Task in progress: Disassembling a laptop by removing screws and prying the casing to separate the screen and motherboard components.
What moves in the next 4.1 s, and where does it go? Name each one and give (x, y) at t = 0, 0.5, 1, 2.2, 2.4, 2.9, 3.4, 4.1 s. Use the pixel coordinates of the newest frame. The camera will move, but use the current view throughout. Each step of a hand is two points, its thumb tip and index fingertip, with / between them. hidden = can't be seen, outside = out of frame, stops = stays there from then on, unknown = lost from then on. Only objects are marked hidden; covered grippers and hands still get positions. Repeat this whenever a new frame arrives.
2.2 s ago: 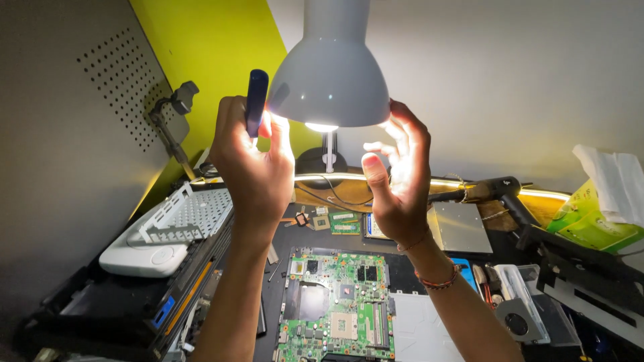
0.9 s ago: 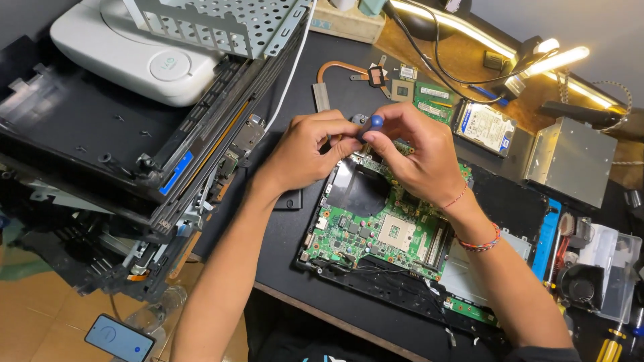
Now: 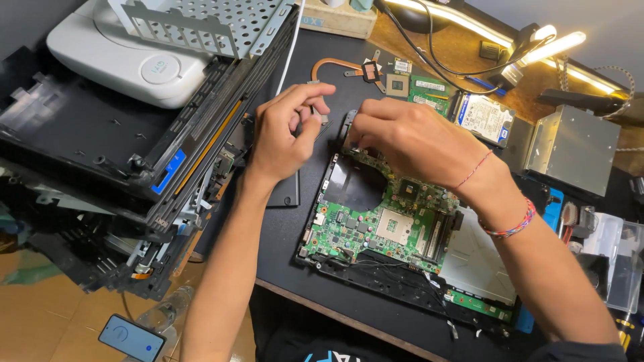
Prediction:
blue-handled screwdriver: (308, 119) (327, 132) (354, 131) (355, 131) (357, 132) (365, 134) stops
left hand: (316, 116)/(332, 95) (327, 146)/(340, 136) (364, 148)/(357, 142) (371, 147)/(355, 129) (372, 143)/(374, 116) (378, 141)/(379, 113) (382, 142)/(384, 122) (369, 127)/(385, 114)
right hand: (362, 136)/(362, 140) (341, 143)/(349, 133) (370, 140)/(367, 94) (421, 127)/(409, 103) (464, 147)/(460, 123) (461, 158)/(457, 141) (437, 157)/(432, 145) (420, 160)/(414, 146)

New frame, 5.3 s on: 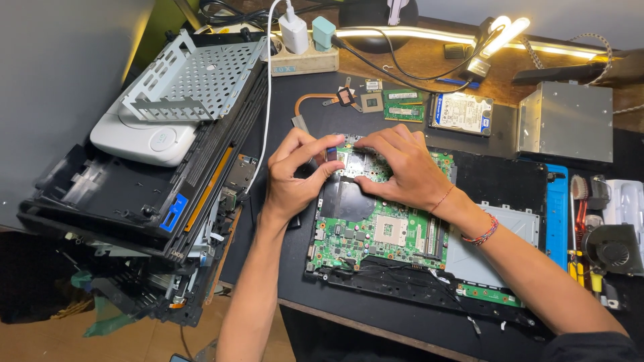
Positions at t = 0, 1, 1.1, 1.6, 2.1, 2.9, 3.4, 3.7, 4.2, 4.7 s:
left hand: (342, 161)/(338, 137) (340, 161)/(336, 142) (334, 155)/(340, 141) (330, 153)/(343, 140) (329, 150)/(335, 130) (332, 150)/(322, 128) (327, 146)/(321, 133) (327, 145)/(324, 136) (335, 151)/(330, 143) (329, 150)/(338, 140)
right hand: (359, 177)/(357, 145) (358, 177)/(356, 146) (359, 177)/(357, 145) (358, 177)/(356, 146) (358, 177)/(357, 149) (358, 179)/(357, 151) (356, 178)/(357, 151) (356, 177)/(359, 166) stops

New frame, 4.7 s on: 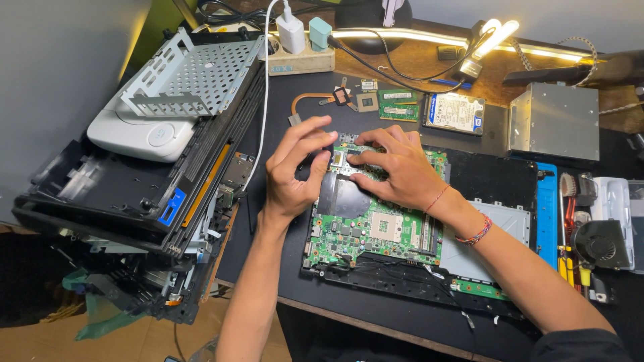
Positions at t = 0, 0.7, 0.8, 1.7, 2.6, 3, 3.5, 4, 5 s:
blue-handled screwdriver: (323, 150) (317, 144) (315, 144) (301, 144) (522, 223) (620, 253) (592, 236) (529, 199) (339, 184)
left hand: (327, 145)/(336, 135) (326, 144)/(312, 137) (322, 141)/(309, 136) (287, 128)/(273, 131) (498, 231)/(496, 222) (597, 264)/(580, 255) (576, 242)/(563, 233) (507, 193)/(508, 186) (344, 164)/(338, 150)
right hand: (353, 174)/(354, 164) (352, 174)/(353, 163) (353, 175)/(353, 164) (329, 163)/(336, 166) (619, 199)/(608, 205) outside (618, 243)/(616, 242) (588, 222)/(590, 222) (346, 208)/(345, 171)

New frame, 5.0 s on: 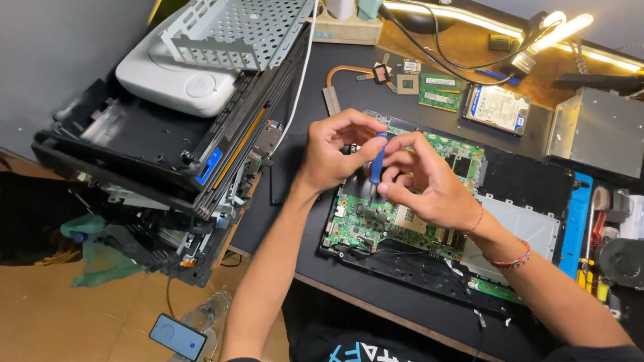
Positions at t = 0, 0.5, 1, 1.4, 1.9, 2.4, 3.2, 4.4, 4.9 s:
blue-handled screwdriver: (377, 164) (403, 167) (366, 207) (342, 223) (338, 237) (318, 254) (319, 249) (319, 258) (328, 262)
left hand: (389, 143)/(384, 127) (384, 148)/(380, 125) (377, 158)/(375, 146) (374, 157)/(372, 145) (344, 160)/(354, 157) (340, 260)/(340, 229) (335, 247)/(333, 235) (351, 255)/(332, 247) (345, 258)/(334, 244)
right hand: (381, 190)/(384, 152) (402, 171)/(404, 135) (368, 216)/(368, 191) (344, 230)/(341, 209) (339, 241)/(340, 234) (334, 257)/(339, 261) (328, 249)/(330, 249) (335, 252)/(332, 260) (340, 275)/(325, 270)

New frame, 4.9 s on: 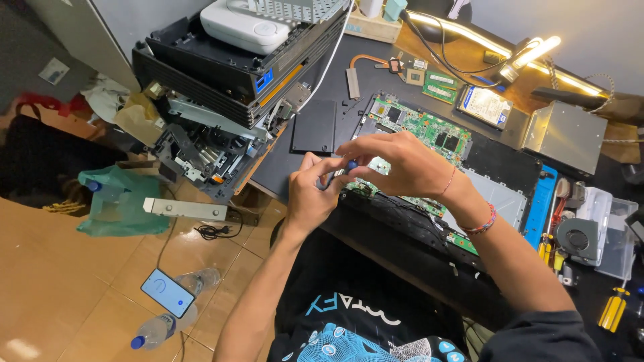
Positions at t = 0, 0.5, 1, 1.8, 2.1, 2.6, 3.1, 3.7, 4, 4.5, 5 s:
blue-handled screwdriver: (343, 169) (339, 167) (336, 169) (340, 158) (329, 169) (344, 165) (345, 159) (340, 159) (335, 168) (337, 172) (349, 165)
left hand: (354, 176)/(347, 165) (352, 173)/(348, 167) (351, 171)/(347, 164) (347, 161)/(345, 156) (346, 169)/(345, 177) (356, 169)/(352, 160) (345, 163)/(351, 157) (353, 158)/(360, 157) (349, 166)/(349, 155) (353, 166)/(347, 151) (355, 171)/(355, 172)
right hand: (353, 171)/(343, 163) (346, 162)/(346, 160) (344, 161)/(338, 162) (338, 163)/(342, 152) (331, 174)/(336, 167) (347, 164)/(351, 158) (342, 165)/(343, 153) (346, 156)/(350, 157) (351, 160)/(352, 167) (349, 157)/(352, 160) (343, 168)/(350, 162)

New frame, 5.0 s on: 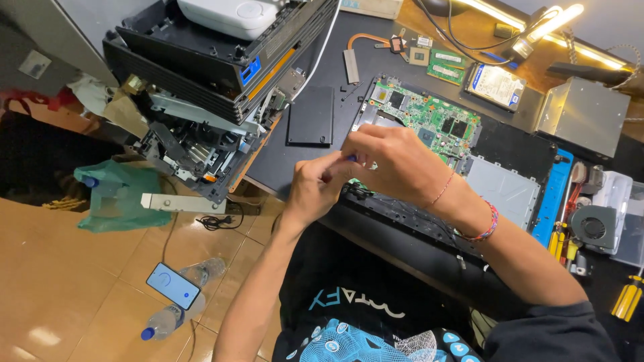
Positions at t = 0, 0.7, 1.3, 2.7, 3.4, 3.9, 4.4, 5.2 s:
blue-handled screwdriver: (347, 161) (332, 170) (342, 158) (336, 168) (328, 167) (335, 165) (343, 157) (338, 164)
left hand: (354, 167)/(354, 168) (351, 164)/(353, 157) (354, 160)/(352, 149) (348, 169)/(347, 163) (344, 166)/(349, 157) (355, 164)/(350, 150) (349, 162)/(349, 153) (355, 163)/(357, 154)
right hand: (341, 165)/(348, 159) (342, 164)/(342, 168) (343, 161)/(338, 153) (338, 167)/(341, 166) (346, 157)/(346, 167) (355, 152)/(351, 160) (346, 162)/(349, 158) (349, 155)/(350, 156)

